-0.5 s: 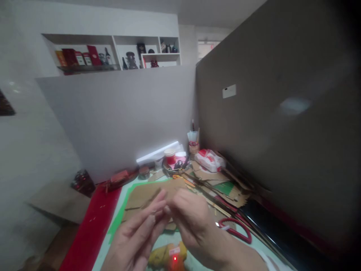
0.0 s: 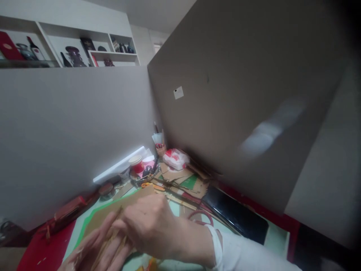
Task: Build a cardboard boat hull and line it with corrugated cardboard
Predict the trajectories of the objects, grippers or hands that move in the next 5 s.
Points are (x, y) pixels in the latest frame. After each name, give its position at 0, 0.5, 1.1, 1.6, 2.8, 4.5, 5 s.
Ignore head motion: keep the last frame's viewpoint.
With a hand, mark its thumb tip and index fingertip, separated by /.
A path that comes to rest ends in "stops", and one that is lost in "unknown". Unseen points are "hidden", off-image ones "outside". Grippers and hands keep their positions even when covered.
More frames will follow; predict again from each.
right hand: (117, 222)/(133, 232) (96, 257)/(84, 258) outside (109, 261)/outside (118, 247)/outside unknown

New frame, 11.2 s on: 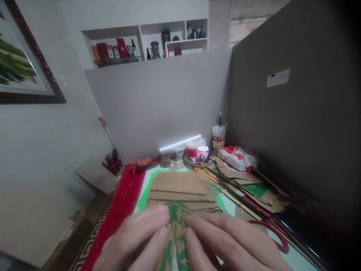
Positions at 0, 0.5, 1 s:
curved cardboard boat hull with green print: (176, 237) (177, 248) (178, 261)

